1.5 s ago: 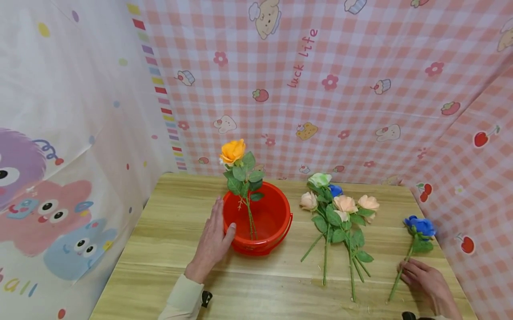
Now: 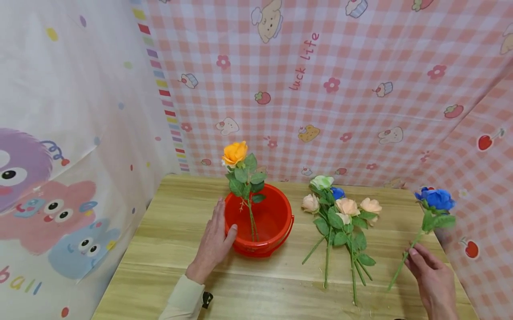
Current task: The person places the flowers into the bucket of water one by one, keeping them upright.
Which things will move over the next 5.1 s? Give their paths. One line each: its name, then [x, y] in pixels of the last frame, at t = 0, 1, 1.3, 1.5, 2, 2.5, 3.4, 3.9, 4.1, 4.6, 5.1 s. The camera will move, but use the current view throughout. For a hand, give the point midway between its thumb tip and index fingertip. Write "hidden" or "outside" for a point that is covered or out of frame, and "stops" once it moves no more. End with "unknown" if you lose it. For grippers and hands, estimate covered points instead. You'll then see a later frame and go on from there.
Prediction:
dark blue rose: [427, 224] [398, 197] [386, 190] [378, 187] [358, 181] [341, 178] [328, 172] [317, 167] [311, 167] [293, 163] [276, 165]
right hand: [402, 242] [377, 219] [365, 214] [359, 212] [342, 207] [328, 204] [316, 195] [306, 190] [301, 189] [286, 185] [272, 186]

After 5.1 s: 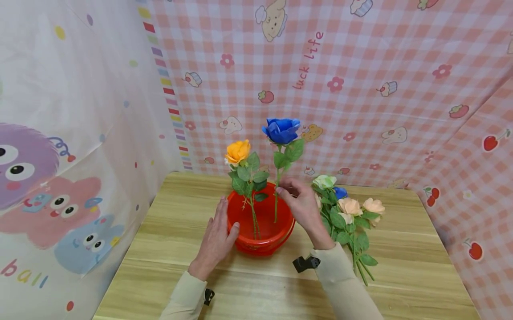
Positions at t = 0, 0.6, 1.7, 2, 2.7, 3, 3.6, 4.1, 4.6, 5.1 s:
dark blue rose: [279, 164] [266, 171] [253, 183] [253, 185] [257, 186] stops
right hand: [275, 185] [263, 191] [251, 203] [251, 205] [253, 206] [254, 202] [260, 199] [277, 200] [296, 204] [315, 209]

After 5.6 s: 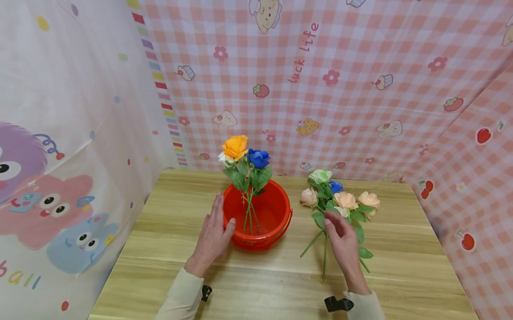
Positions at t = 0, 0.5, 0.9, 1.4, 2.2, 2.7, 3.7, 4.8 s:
right hand: [321, 213] [327, 224] [328, 230] [328, 234] [324, 233] [320, 233] [322, 231] [319, 227]

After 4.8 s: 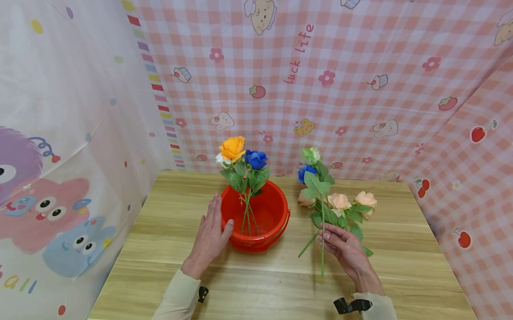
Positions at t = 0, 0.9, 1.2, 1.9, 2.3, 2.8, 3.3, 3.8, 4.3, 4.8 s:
bright blue rose: [321, 201] [330, 191] [330, 184] [317, 170] [311, 160] [304, 150] [292, 143] [278, 152] [270, 164] [256, 172]
right hand: [317, 227] [320, 224] [317, 219] [306, 206] [300, 199] [291, 191] [279, 185] [266, 191] [259, 198] [255, 203]

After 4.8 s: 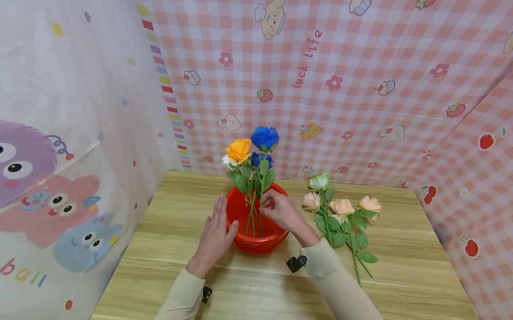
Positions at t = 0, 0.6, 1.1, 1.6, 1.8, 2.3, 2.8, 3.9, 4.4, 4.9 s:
right hand: [260, 205] [256, 206] [257, 205] [257, 201] [260, 198] [266, 194] [281, 198] [320, 208] [329, 215] [330, 225]

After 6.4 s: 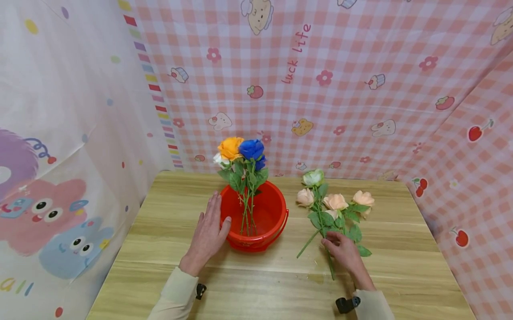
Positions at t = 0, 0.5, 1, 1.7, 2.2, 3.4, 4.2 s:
pale green rose: [318, 208] [317, 209] [317, 209] [316, 210] [318, 206] [320, 190] [318, 178]
right hand: [320, 233] [318, 232] [317, 230] [314, 231] [315, 231] [316, 226] [311, 220]

